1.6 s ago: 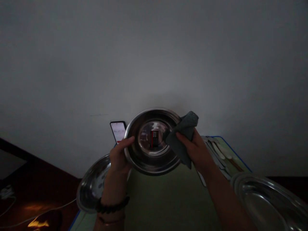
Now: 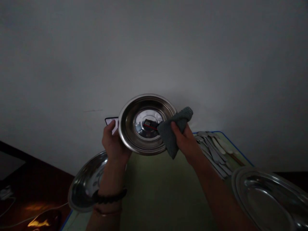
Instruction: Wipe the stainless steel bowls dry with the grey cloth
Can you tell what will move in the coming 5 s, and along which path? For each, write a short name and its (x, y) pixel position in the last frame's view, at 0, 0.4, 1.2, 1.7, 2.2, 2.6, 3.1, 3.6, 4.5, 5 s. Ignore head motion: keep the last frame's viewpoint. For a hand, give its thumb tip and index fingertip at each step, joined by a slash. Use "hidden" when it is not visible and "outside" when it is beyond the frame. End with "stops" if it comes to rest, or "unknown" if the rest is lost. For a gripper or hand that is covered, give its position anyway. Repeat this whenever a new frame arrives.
round stainless steel bowl: (148, 124) (152, 125) (156, 124) (156, 114) (155, 122) (147, 130) (148, 123) (159, 126) (164, 133) (160, 132)
grey cloth: (173, 130) (177, 128) (180, 122) (175, 128) (175, 130) (173, 129) (171, 133) (181, 125) (178, 128) (169, 131)
left hand: (120, 119)/(130, 120) (135, 121)/(138, 121) (136, 123)/(140, 120) (143, 128)/(144, 127) (139, 138)/(141, 131) (119, 124)/(127, 124) unknown
right hand: (172, 121)/(173, 118) (180, 120)/(180, 119) (183, 119)/(184, 116) (175, 123)/(178, 119) (178, 126)/(179, 126) (174, 125)/(176, 126) (177, 127)/(176, 125) (190, 119)/(183, 119) (171, 133)/(168, 120) (166, 144)/(163, 140)

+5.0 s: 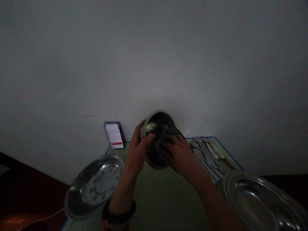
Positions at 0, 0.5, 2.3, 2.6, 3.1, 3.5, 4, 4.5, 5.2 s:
round stainless steel bowl: (159, 139) (161, 149) (165, 147) (175, 150) (162, 142) (161, 145) (159, 149) (144, 138) (156, 143)
grey cloth: (167, 138) (168, 150) (165, 146) (169, 144) (156, 149) (171, 138) (152, 147) (154, 144) (180, 134)
left hand: (152, 134)/(148, 120) (156, 138)/(156, 128) (149, 131)/(156, 130) (157, 132)/(166, 132) (143, 128)/(152, 130) (148, 129)/(154, 127) (141, 128)/(151, 131) (125, 126)/(131, 127) (128, 127)/(136, 138)
right hand: (164, 151)/(160, 146) (171, 146)/(168, 146) (171, 146)/(163, 135) (168, 144)/(163, 134) (153, 158)/(143, 154) (168, 147)/(162, 134) (143, 168)/(134, 148) (154, 168)/(145, 157) (175, 140)/(171, 141)

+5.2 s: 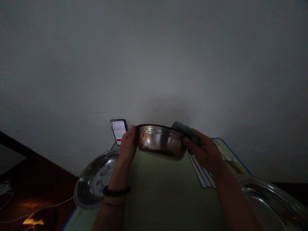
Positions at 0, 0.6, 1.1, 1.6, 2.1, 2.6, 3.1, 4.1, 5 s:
round stainless steel bowl: (161, 141) (162, 153) (149, 154) (164, 166) (171, 141) (159, 170) (162, 152) (163, 145) (163, 140)
grey cloth: (186, 133) (167, 140) (170, 150) (170, 156) (194, 138) (171, 158) (183, 143) (192, 143) (195, 137)
left hand: (135, 124)/(142, 136) (154, 132)/(154, 143) (137, 127)/(134, 142) (162, 139)/(159, 155) (144, 123)/(151, 136) (162, 146)/(163, 159) (146, 128)/(148, 139) (139, 127)/(140, 138) (132, 124)/(139, 139)
right hand: (180, 139)/(176, 139) (167, 147)/(163, 143) (168, 137)/(167, 146) (168, 143)/(172, 153) (193, 123)/(186, 127) (165, 145)/(164, 153) (178, 129)/(174, 132) (188, 127)/(183, 132) (194, 124)/(188, 122)

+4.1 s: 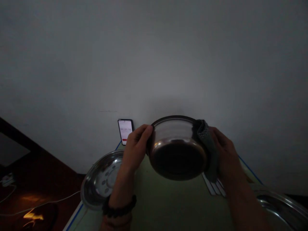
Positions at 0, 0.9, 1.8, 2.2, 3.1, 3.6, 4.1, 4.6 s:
round stainless steel bowl: (177, 148) (177, 143) (179, 169) (173, 153) (175, 149) (177, 153) (177, 163) (178, 165)
grey cloth: (207, 148) (211, 141) (194, 155) (200, 144) (202, 141) (201, 142) (188, 147) (186, 149)
left hand: (152, 128)/(152, 139) (146, 124)/(151, 140) (167, 145)/(165, 153) (154, 129)/(154, 137) (155, 128)/(156, 139) (161, 132)/(160, 143) (173, 141)/(168, 152) (176, 142)/(170, 157)
right hand: (204, 131)/(197, 135) (210, 128)/(202, 126) (190, 139)/(186, 146) (200, 130)/(192, 128) (204, 128)/(196, 125) (202, 130)/(195, 128) (192, 136)/(186, 135) (186, 142)/(184, 138)

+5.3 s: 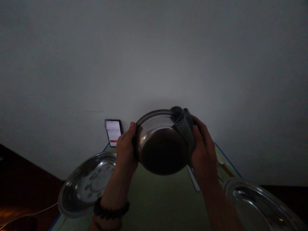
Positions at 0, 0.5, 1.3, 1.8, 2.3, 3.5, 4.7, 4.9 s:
round stainless steel bowl: (162, 142) (158, 136) (156, 135) (146, 131) (153, 127) (152, 131) (158, 142) (161, 146)
grey cloth: (185, 128) (179, 126) (177, 127) (160, 131) (176, 128) (168, 128) (158, 136) (164, 136)
left hand: (136, 122)/(140, 134) (132, 121)/(140, 136) (132, 121)/(138, 126) (125, 134)/(132, 123) (130, 126)/(139, 120) (132, 128)/(142, 120) (145, 129)/(150, 130) (148, 136)/(151, 142)
right hand: (195, 126)/(189, 115) (183, 133)/(184, 113) (180, 130)/(181, 114) (157, 143)/(165, 118) (174, 134)/(181, 117) (166, 139)/(178, 121) (154, 148)/(154, 128) (153, 147)/(155, 129)

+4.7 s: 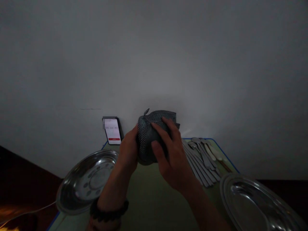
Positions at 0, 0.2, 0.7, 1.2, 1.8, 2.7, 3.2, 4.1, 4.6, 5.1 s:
round stainless steel bowl: (156, 139) (159, 143) (155, 135) (154, 132) (160, 147) (158, 139) (161, 138) (161, 135) (164, 139) (156, 130)
grey cloth: (156, 133) (162, 134) (174, 127) (161, 130) (195, 123) (189, 138) (191, 128) (187, 137) (190, 139) (174, 148)
left hand: (143, 126)/(147, 128) (146, 134)/(149, 140) (129, 120)/(142, 122) (136, 123)/(143, 126) (160, 132)/(153, 151) (131, 123)/(133, 129) (134, 120)/(139, 131) (136, 123)/(141, 127) (139, 126)/(141, 131) (134, 129)/(139, 128)
right hand: (152, 145)/(152, 126) (151, 145)/(153, 126) (178, 128)/(178, 113) (154, 145)/(150, 123) (199, 122)/(192, 110) (185, 122)/(177, 126) (190, 122)/(182, 123) (185, 126)/(178, 126) (184, 127)/(180, 131) (171, 133)/(167, 134)

